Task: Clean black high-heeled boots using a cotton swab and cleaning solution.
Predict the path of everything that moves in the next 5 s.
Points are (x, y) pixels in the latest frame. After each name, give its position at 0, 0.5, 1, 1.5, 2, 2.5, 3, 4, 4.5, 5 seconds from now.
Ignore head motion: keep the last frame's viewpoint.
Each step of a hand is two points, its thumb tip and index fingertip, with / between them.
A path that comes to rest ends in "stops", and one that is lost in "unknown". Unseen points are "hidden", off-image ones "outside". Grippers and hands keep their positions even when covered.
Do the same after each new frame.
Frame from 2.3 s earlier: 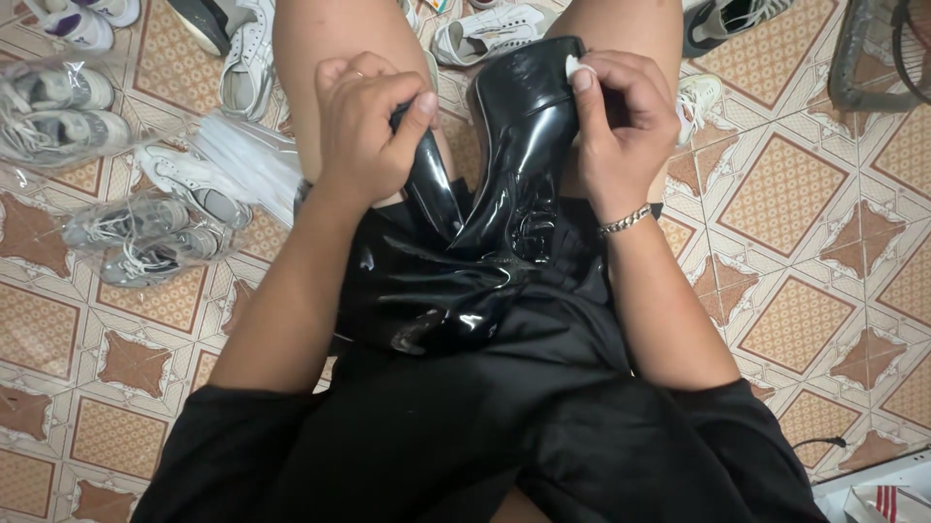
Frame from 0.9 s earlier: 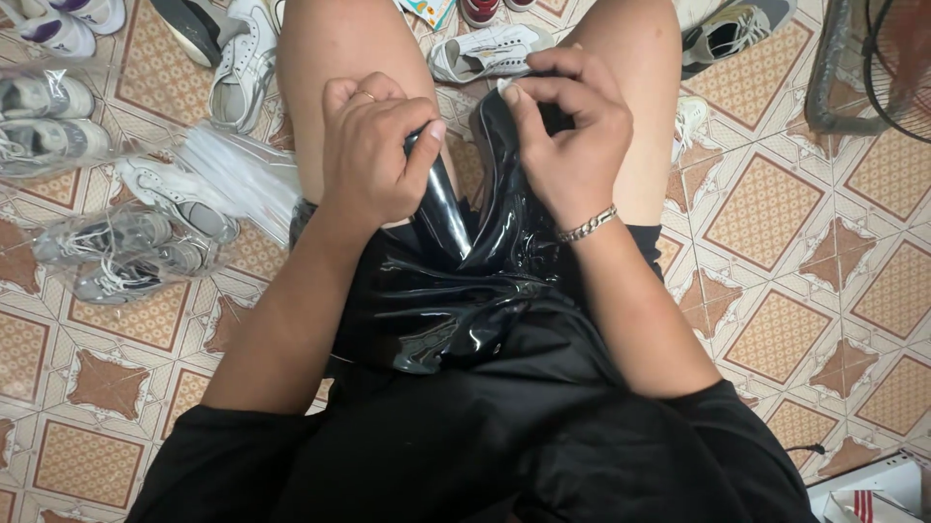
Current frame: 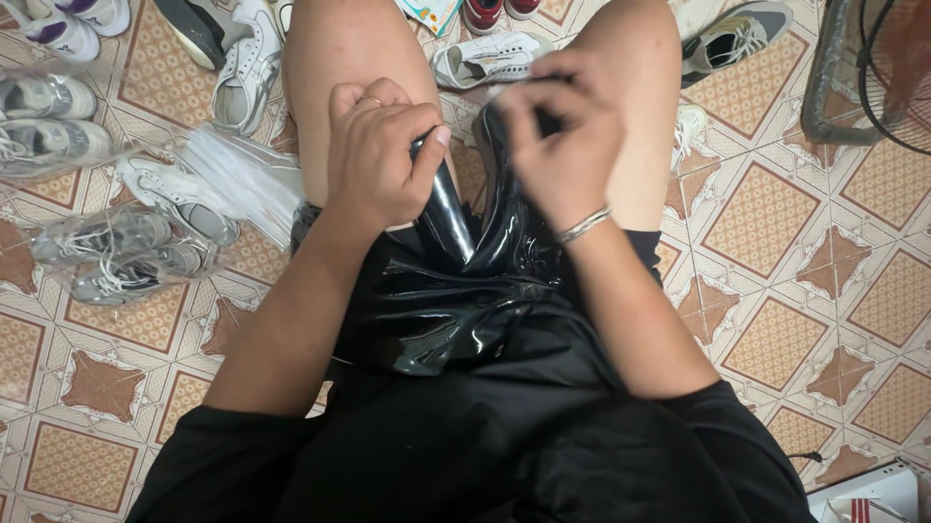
small white cotton swab: (496, 93) (543, 68) (484, 120) (551, 90) (561, 92) (517, 133) (540, 104) (541, 61) (553, 73) (552, 76)
right hand: (508, 95)/(515, 96) (551, 66)/(553, 69) (496, 120)/(503, 113) (560, 89)/(563, 95) (569, 88)/(571, 88) (525, 133)/(529, 129) (547, 105)/(550, 107) (549, 64)/(558, 74) (563, 65)/(571, 79) (567, 70)/(570, 74)

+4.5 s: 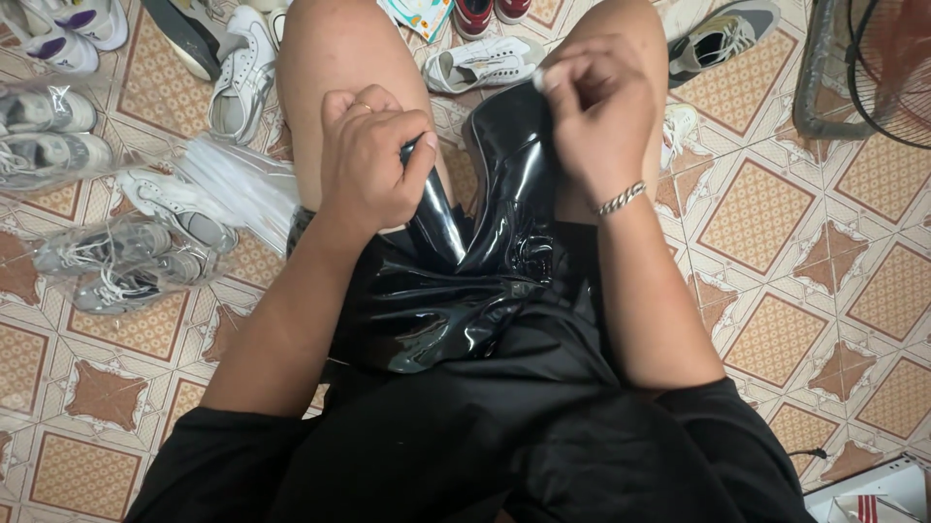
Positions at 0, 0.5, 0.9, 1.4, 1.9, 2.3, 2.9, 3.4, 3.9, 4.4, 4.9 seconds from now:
small white cotton swab: (540, 78) (539, 82) (554, 77) (545, 82) (546, 79) (528, 90) (541, 87) (538, 87) (550, 166) (493, 244) (603, 144)
left hand: (436, 138)/(428, 146) (435, 136)/(428, 146) (435, 138)/(425, 146) (435, 139)/(425, 147) (435, 138)/(425, 146) (435, 140)/(425, 151) (434, 141)/(426, 148) (430, 142)/(423, 150) (437, 149)/(426, 155) (435, 159)/(424, 166) (472, 175)/(462, 180)
right hand: (550, 70)/(558, 84) (553, 75)/(556, 79) (570, 64)/(577, 78) (557, 71)/(571, 77) (562, 73)/(572, 80) (540, 86)/(553, 89) (554, 76)/(567, 85) (554, 74)/(570, 89) (567, 151)/(569, 156) (507, 230)/(506, 237) (618, 146)/(629, 139)

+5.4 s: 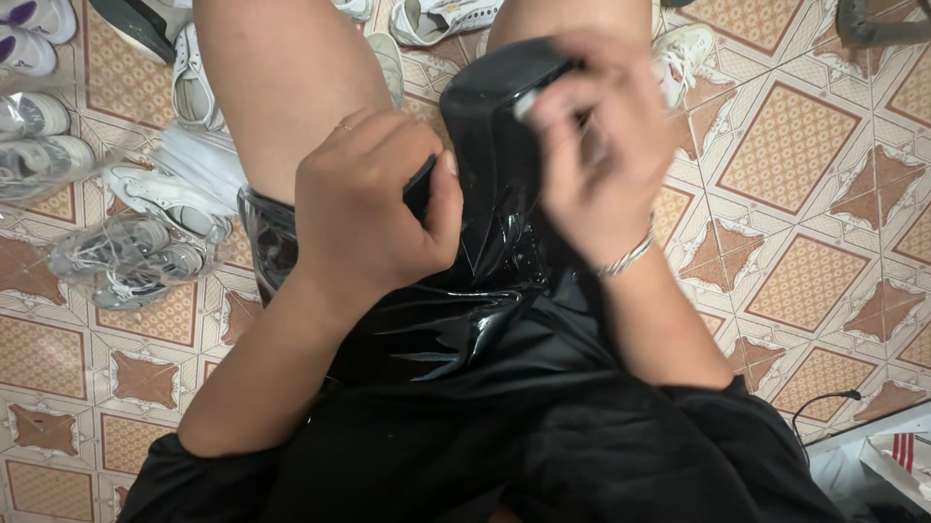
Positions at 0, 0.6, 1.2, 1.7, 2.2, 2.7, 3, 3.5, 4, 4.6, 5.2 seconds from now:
small white cotton swab: (525, 106) (496, 123) (598, 67) (548, 86) (518, 116) (521, 132) (525, 142) (546, 108) (507, 170) (498, 201) (613, 90)
right hand: (567, 77)/(569, 84) (513, 111)/(526, 115) (619, 79)/(631, 83) (554, 92)/(569, 77) (549, 96)/(547, 97) (548, 125)/(538, 123) (551, 126)/(544, 118) (538, 148)/(527, 143) (521, 176)/(520, 173) (522, 197)/(510, 189) (613, 96)/(618, 91)

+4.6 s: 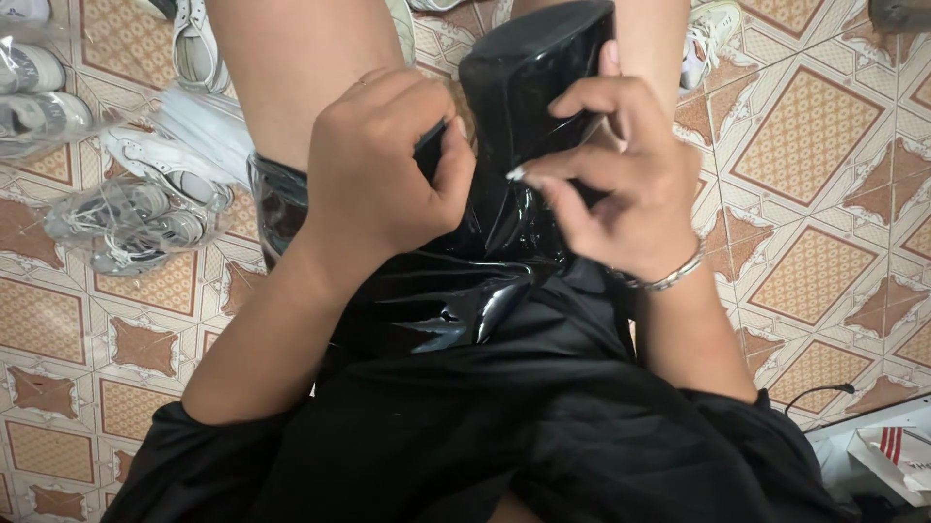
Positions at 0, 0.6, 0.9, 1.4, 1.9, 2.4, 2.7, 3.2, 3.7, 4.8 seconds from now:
small white cotton swab: (516, 174) (648, 57) (581, 77) (557, 82) (558, 84) (557, 63) (555, 65) (597, 80) (556, 98) (668, 81)
left hand: (449, 127)/(437, 135) (450, 125)/(430, 138) (452, 128)/(434, 137) (453, 131)/(440, 132) (455, 131)/(447, 130) (457, 135)/(447, 135) (459, 135)/(449, 135) (457, 133)/(441, 138) (466, 138)/(453, 139) (432, 98)/(429, 86)
right hand: (542, 171)/(531, 162) (648, 64)/(654, 59) (589, 76)/(607, 68) (587, 93)/(582, 85) (583, 83)/(582, 85) (591, 88)/(583, 77) (576, 74)/(580, 81) (602, 84)/(608, 72) (580, 83)/(582, 95) (678, 83)/(682, 82)

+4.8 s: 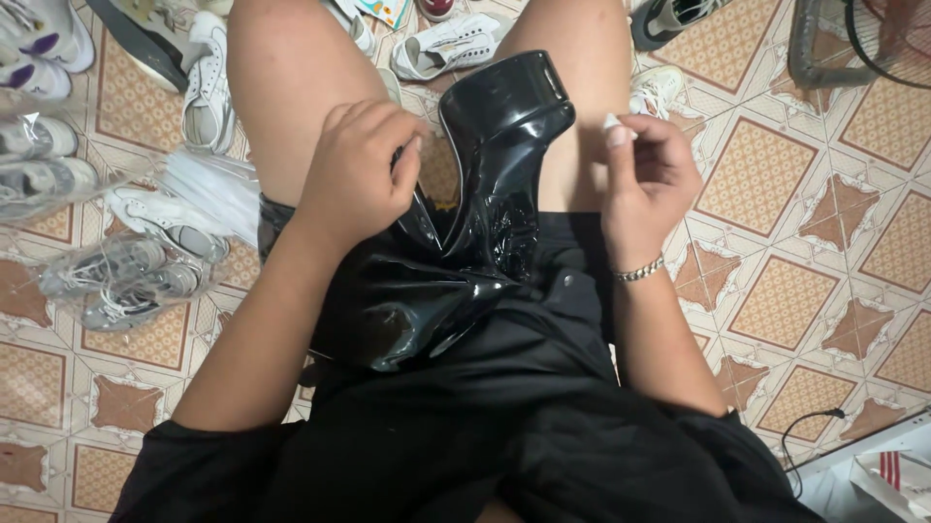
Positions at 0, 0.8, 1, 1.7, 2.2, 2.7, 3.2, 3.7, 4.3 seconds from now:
glossy black high-heeled platform boot: (477, 232) (472, 204) (450, 224) (439, 237) (435, 236) (442, 226) (459, 217) (477, 213) (477, 208)
small white cotton swab: (614, 125) (626, 141) (617, 188) (460, 171) (523, 113) (441, 143) (508, 88) (507, 100) (507, 101)
left hand: (417, 146)/(414, 136) (491, 196)/outside (443, 256)/(444, 14) (513, 232)/(452, 100) (446, 156)/(424, 82) (425, 66)/(451, 42) (453, 51)/(482, 70) (478, 55)/(476, 100) (481, 56)/(474, 107)
right hand: (622, 127)/(625, 126) (635, 143)/(633, 138) (622, 196)/(625, 178) (480, 175)/(490, 159) (536, 118)/(535, 107) (460, 144)/(466, 139) (525, 87)/(526, 87) (513, 101)/(514, 104) (511, 101)/(514, 103)

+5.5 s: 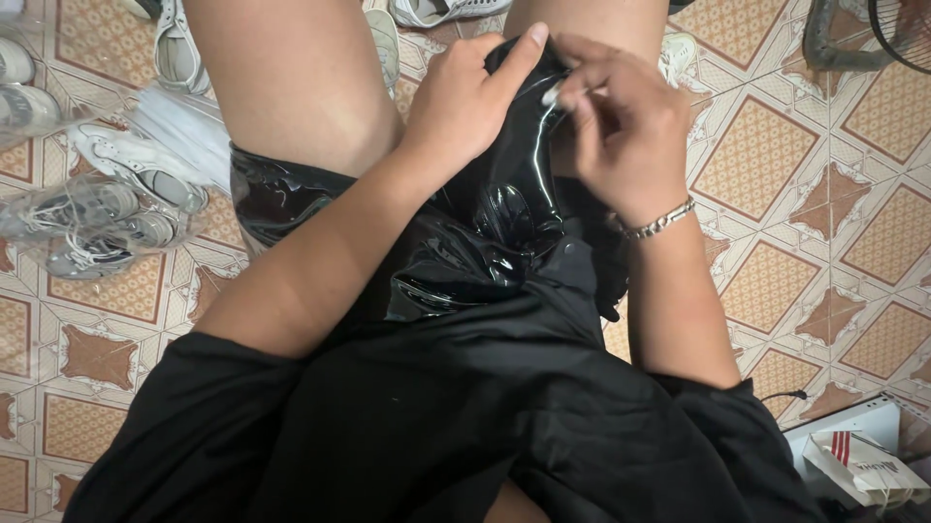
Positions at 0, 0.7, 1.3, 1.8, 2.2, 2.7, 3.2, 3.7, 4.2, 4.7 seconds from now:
glossy black high-heeled platform boot: (498, 200) (499, 201) (500, 199) (506, 200) (510, 201) (510, 217) (508, 210) stops
small white cotton swab: (551, 99) (568, 75) (575, 67) (623, 147) (588, 165) (573, 102) (593, 103) (577, 114) (554, 135) (543, 137)
left hand: (537, 33)/(506, 82) (534, 38)/(501, 86) (529, 34)/(498, 87) (554, 32)/(542, 59) (562, 35)/(547, 56) (570, 50)/(534, 66) (560, 51)/(525, 75) (553, 46)/(519, 75) stops
right hand: (563, 93)/(568, 101) (586, 77)/(585, 80) (593, 74)/(589, 77) (655, 129)/(653, 126) (616, 151)/(619, 164) (608, 97)/(610, 90) (602, 98)/(604, 100) (580, 121)/(584, 121) (568, 126)/(574, 129) (566, 120)/(573, 126)

